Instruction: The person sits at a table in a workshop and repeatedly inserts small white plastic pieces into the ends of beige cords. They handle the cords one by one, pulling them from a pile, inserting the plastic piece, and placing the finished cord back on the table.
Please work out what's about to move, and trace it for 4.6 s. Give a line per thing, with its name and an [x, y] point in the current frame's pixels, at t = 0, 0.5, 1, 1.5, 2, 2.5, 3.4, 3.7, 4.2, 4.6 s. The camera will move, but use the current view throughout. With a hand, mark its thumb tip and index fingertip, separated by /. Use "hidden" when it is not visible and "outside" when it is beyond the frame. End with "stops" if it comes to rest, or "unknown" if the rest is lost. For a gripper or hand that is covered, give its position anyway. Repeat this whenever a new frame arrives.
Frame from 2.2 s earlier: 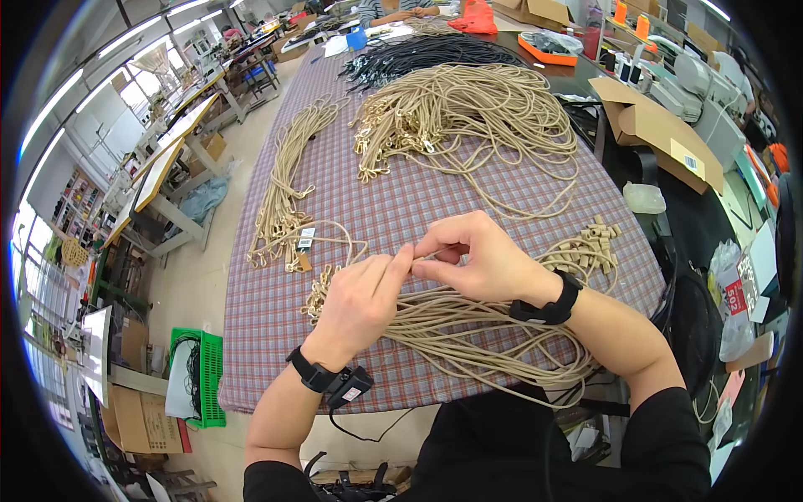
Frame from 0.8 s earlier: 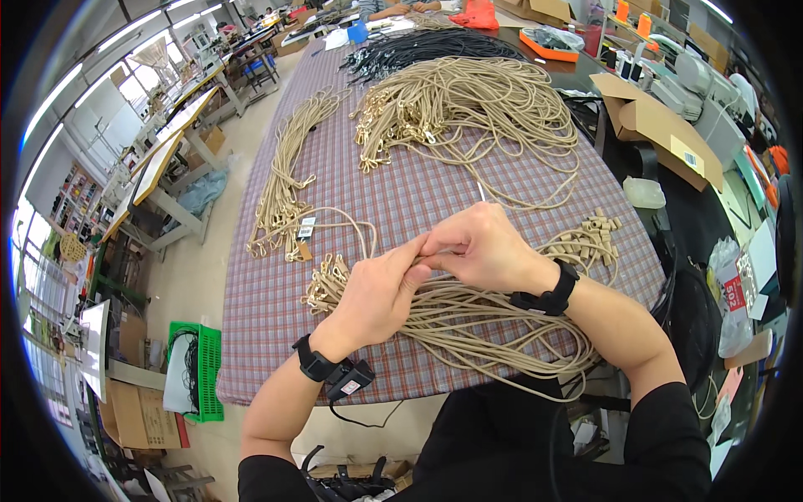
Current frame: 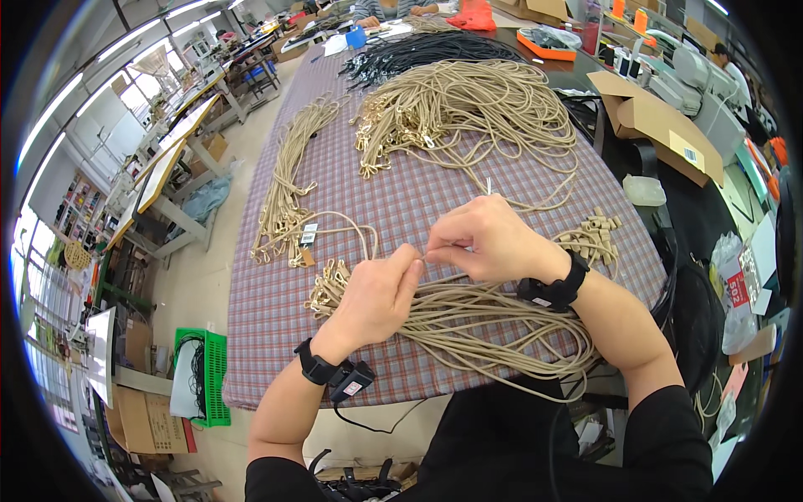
beige cord with gold clasps: [369, 240] [367, 241] [407, 248] [414, 253] [418, 260] [425, 255] [423, 260] [422, 256] [430, 212] [448, 192]
thin white plastic threading loop: [488, 187] [489, 190] [434, 228] [431, 244] [447, 245] [432, 240] [443, 259] [448, 245] [514, 162] [576, 129]
left hand: [423, 266]/[411, 270] [427, 271]/[411, 276] [406, 252]/[394, 264] [410, 260]/[398, 271] [415, 267]/[403, 271] [420, 271]/[409, 270] [422, 269]/[412, 269] [422, 267]/[409, 270] [400, 245]/[389, 256] [392, 236]/[380, 249]
right hand: [437, 256]/[443, 254] [439, 258]/[443, 254] [454, 222]/[456, 218] [436, 257]/[428, 246] [431, 262]/[429, 252] [440, 243]/[447, 244] [437, 268]/[439, 260] [438, 252]/[442, 248] [509, 124]/[497, 138] [572, 88]/[568, 101]

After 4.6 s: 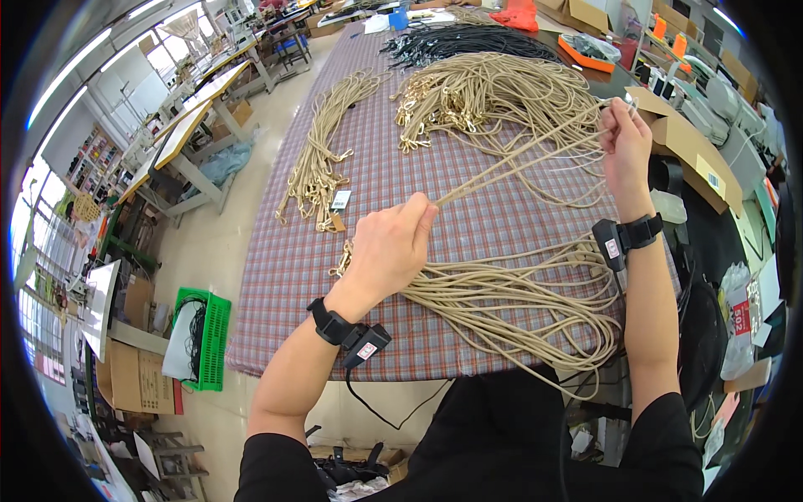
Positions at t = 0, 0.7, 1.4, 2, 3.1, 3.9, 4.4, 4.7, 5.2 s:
beige cord with gold clasps: [492, 174] [505, 182] [467, 227] [459, 229] [461, 228] stops
thin white plastic threading loop: [615, 136] [642, 140] [520, 195] [486, 226] [492, 223] [490, 225] stops
left hand: [433, 209]/[418, 221] [440, 216]/[426, 225] [447, 236]/[453, 216] [452, 236]/[452, 225] [450, 239]/[447, 230] [458, 241]/[459, 224] [459, 246]/[465, 230] [459, 244]/[462, 231] [460, 240]/[454, 231]
right hand: [616, 97]/[611, 108] [639, 107]/[636, 113] [497, 206]/[491, 189] [484, 234]/[477, 225] [489, 227]/[484, 220] [487, 231]/[483, 223] [486, 239]/[479, 232] stops

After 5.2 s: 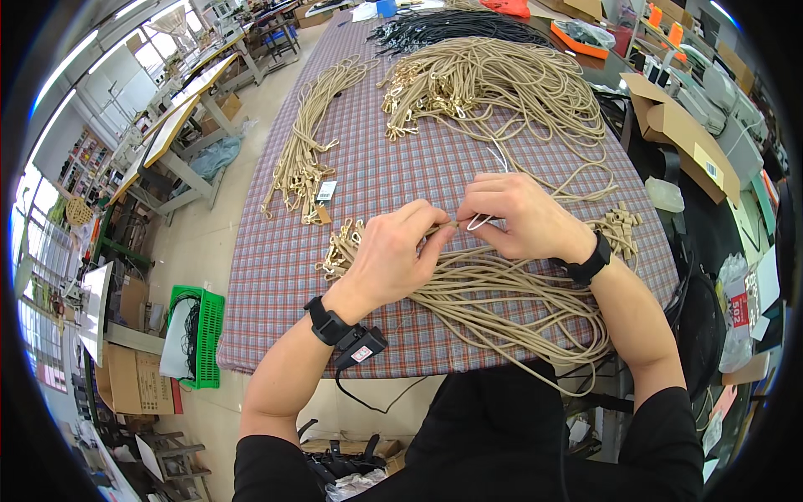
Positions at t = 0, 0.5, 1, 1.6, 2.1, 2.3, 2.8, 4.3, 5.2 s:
beige cord with gold clasps: [454, 223] [454, 208] [450, 208] [451, 210] [453, 207] [452, 207] [458, 201] [447, 210] [446, 216]
thin white plastic threading loop: [481, 221] [483, 204] [479, 202] [478, 203] [482, 199] [483, 198] [495, 187] [487, 188] [494, 195]
left hand: [449, 231]/[443, 222] [432, 215]/[430, 216] [427, 204]/[429, 217] [428, 204]/[431, 221] [429, 203]/[428, 217] [427, 204]/[428, 217] [426, 204]/[425, 216] [436, 213]/[439, 220] [438, 210]/[441, 223]
right hand: [475, 228]/[472, 221] [478, 211]/[472, 204] [478, 209]/[473, 202] [476, 211]/[472, 203] [477, 206]/[476, 207] [477, 204]/[477, 205] [483, 195]/[485, 195] [467, 208]/[472, 208] [464, 213]/[462, 211]

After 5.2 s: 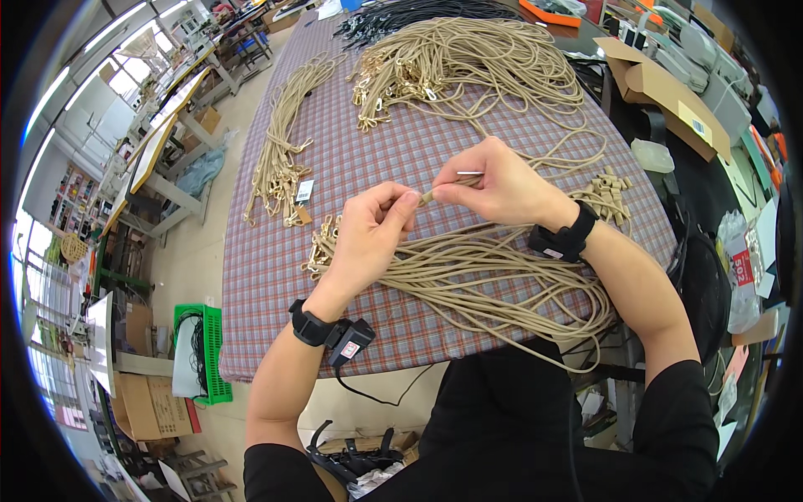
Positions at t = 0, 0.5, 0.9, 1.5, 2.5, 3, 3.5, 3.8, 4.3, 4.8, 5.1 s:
beige cord with gold clasps: [423, 201] [416, 201] [416, 205] [417, 212] [415, 205] [418, 214] [432, 197] [426, 196] [428, 191] [419, 166] [427, 161]
thin white plastic threading loop: [469, 173] [464, 174] [463, 180] [464, 186] [466, 175] [468, 181] [474, 166] [475, 160] [466, 168] [480, 146] [557, 125]
small beige cord sleeve: [428, 197] [422, 197] [421, 204] [422, 211] [421, 205] [424, 213] [423, 202] [434, 190] [416, 195] hidden hidden
left hand: [414, 195]/[420, 209] [412, 202]/[415, 202] [411, 203]/[418, 200] [410, 208]/[416, 205] [409, 203]/[412, 201] [415, 210]/[419, 208] [411, 208]/[419, 201] [410, 197]/[416, 175] [401, 196]/[413, 184] [371, 181]/[376, 186] [327, 172]/[329, 180]
right hand: [441, 196]/[439, 194] [438, 194]/[440, 194] [437, 206]/[431, 205] [439, 213]/[430, 210] [440, 208]/[437, 204] [440, 213]/[434, 211] [446, 196]/[443, 194] [450, 184]/[451, 185] [448, 186]/[446, 185] [465, 149]/[465, 149] [537, 149]/[532, 156]

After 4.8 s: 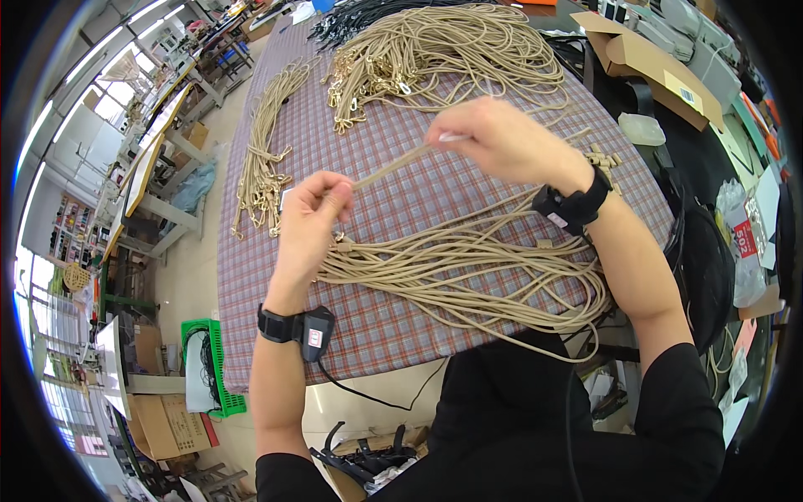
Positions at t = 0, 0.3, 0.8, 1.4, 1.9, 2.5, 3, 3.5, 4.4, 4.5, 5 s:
beige cord with gold clasps: [394, 164] [400, 159] [439, 227] [430, 232] hidden hidden hidden hidden hidden hidden hidden
beige cord with gold clasps: [468, 126] [468, 126] [468, 126] [468, 126] [468, 126] [489, 146] [471, 124] [469, 115] [467, 106] [480, 107] [448, 94]
thin white plastic threading loop: [453, 137] [532, 107] [542, 144] [521, 205] [546, 193] [563, 109] [501, 133] [495, 136] [520, 106] [523, 108] [542, 78]
left hand: [348, 184]/[354, 189] [304, 180]/[307, 188] [336, 236]/[335, 236] [316, 205]/[317, 191] unknown
right hand: [437, 142]/[439, 142] [512, 134]/[509, 141] [536, 179]/[530, 177] [538, 234]/[529, 222] [556, 222]/[547, 212] [581, 142]/[579, 132] [508, 150]/[517, 138] [513, 141]/[518, 138] [500, 109]/[495, 104] [501, 113]/[496, 108] [516, 86]/[515, 87]

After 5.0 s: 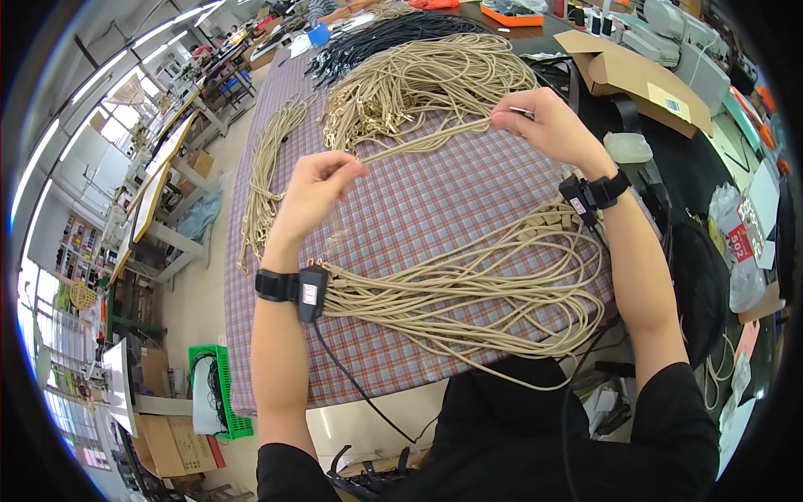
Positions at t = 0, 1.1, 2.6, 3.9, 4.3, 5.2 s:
beige cord with gold clasps: [427, 139] [358, 243] [395, 209] [402, 218] [398, 222] [338, 259]
thin white plastic threading loop: [521, 110] [483, 180] [439, 217] [437, 195] [442, 202] [417, 249]
left hand: [358, 168]/[362, 175] [249, 278]/[247, 274] [387, 225]/[389, 233] [394, 231]/[398, 230] [394, 234]/[399, 223] [423, 255]/[440, 235]
right hand: [495, 122]/[496, 121] [467, 199]/[469, 194] [528, 162]/[423, 178] [450, 211]/[438, 193] [451, 203]/[454, 193] [437, 248]/[434, 243]

